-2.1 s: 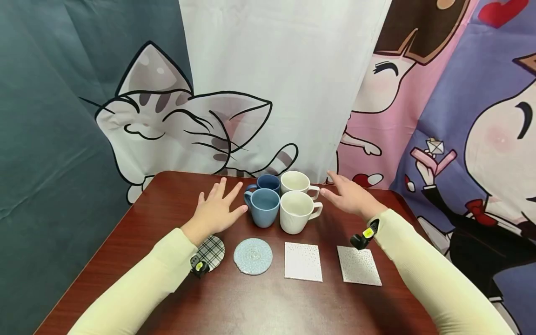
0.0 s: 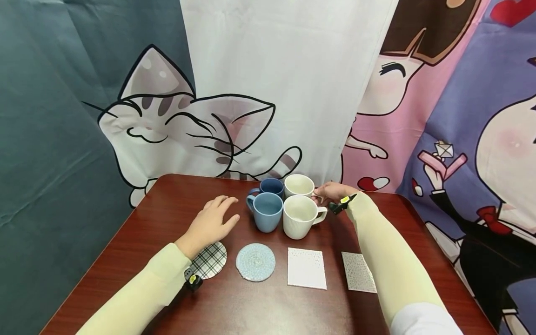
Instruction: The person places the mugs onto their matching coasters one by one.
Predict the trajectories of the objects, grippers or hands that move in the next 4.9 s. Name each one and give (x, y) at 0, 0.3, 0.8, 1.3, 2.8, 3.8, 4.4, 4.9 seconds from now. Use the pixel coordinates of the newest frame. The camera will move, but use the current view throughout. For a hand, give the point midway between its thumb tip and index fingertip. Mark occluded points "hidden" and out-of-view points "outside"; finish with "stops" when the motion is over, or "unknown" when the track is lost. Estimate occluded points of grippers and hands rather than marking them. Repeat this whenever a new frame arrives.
smooth white mug: (299, 186) (299, 186) (308, 186) (325, 186) (366, 217) (381, 243) (379, 253) (374, 256)
left hand: (236, 209) (235, 209) (252, 219) (295, 250) (349, 295) stops
right hand: (313, 198) (312, 198) (323, 196) (338, 194) (384, 227) (404, 257) (400, 270) (395, 274)

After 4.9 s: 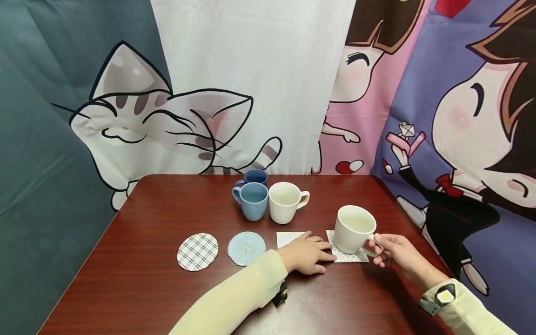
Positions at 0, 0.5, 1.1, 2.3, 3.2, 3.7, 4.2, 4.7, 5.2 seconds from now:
left hand: (332, 268) (332, 267) (341, 240) stops

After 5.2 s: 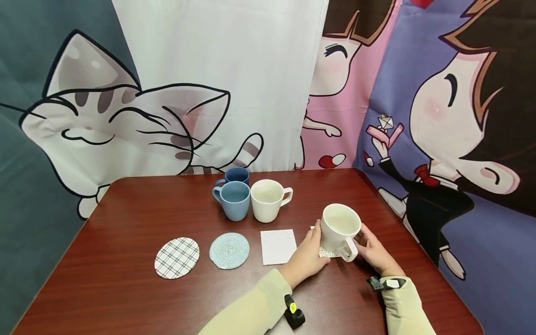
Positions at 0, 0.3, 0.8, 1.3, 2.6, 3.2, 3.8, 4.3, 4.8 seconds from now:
ribbed white mug: (267, 201) (267, 201) (267, 201) (267, 201) (267, 201) (267, 201) (267, 195) (272, 191) (273, 191)
left hand: (324, 239) (318, 231) (292, 218) unknown
right hand: (348, 233) (357, 222) (353, 204) (316, 200) (285, 182) (283, 190) (283, 200) (276, 206) (275, 205)

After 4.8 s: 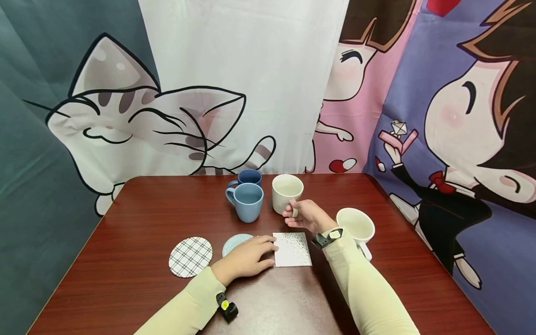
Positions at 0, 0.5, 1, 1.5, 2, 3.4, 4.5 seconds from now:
ribbed white mug: (287, 194) (289, 195) (295, 203) (297, 219) (300, 230) (296, 233) (296, 233)
right hand: (288, 207) (290, 209) (298, 221) (302, 242) (304, 255) (295, 258) (304, 253)

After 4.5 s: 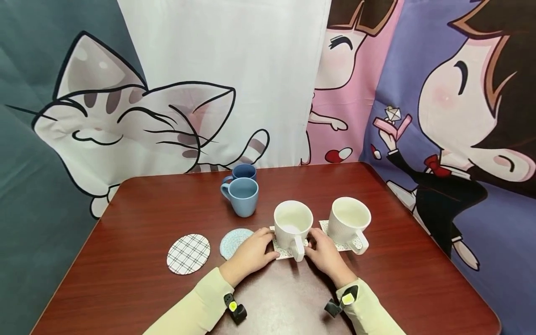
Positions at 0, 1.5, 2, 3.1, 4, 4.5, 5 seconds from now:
left hand: (277, 247) (280, 251) (281, 252) (254, 221) (227, 188) (227, 189) (225, 194)
right hand: (302, 245) (304, 249) (306, 250) (320, 224) (242, 259) stops

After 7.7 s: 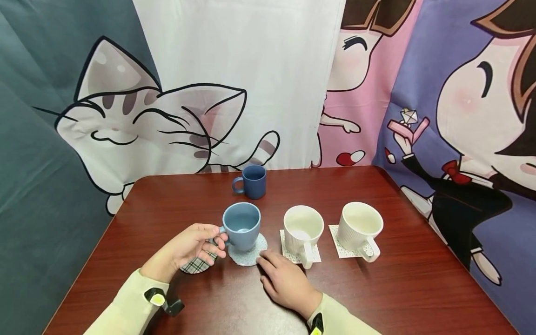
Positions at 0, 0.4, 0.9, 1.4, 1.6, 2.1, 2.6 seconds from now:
left hand: (221, 238) (227, 242) (230, 244) (229, 244) (228, 237) (227, 222) (226, 223)

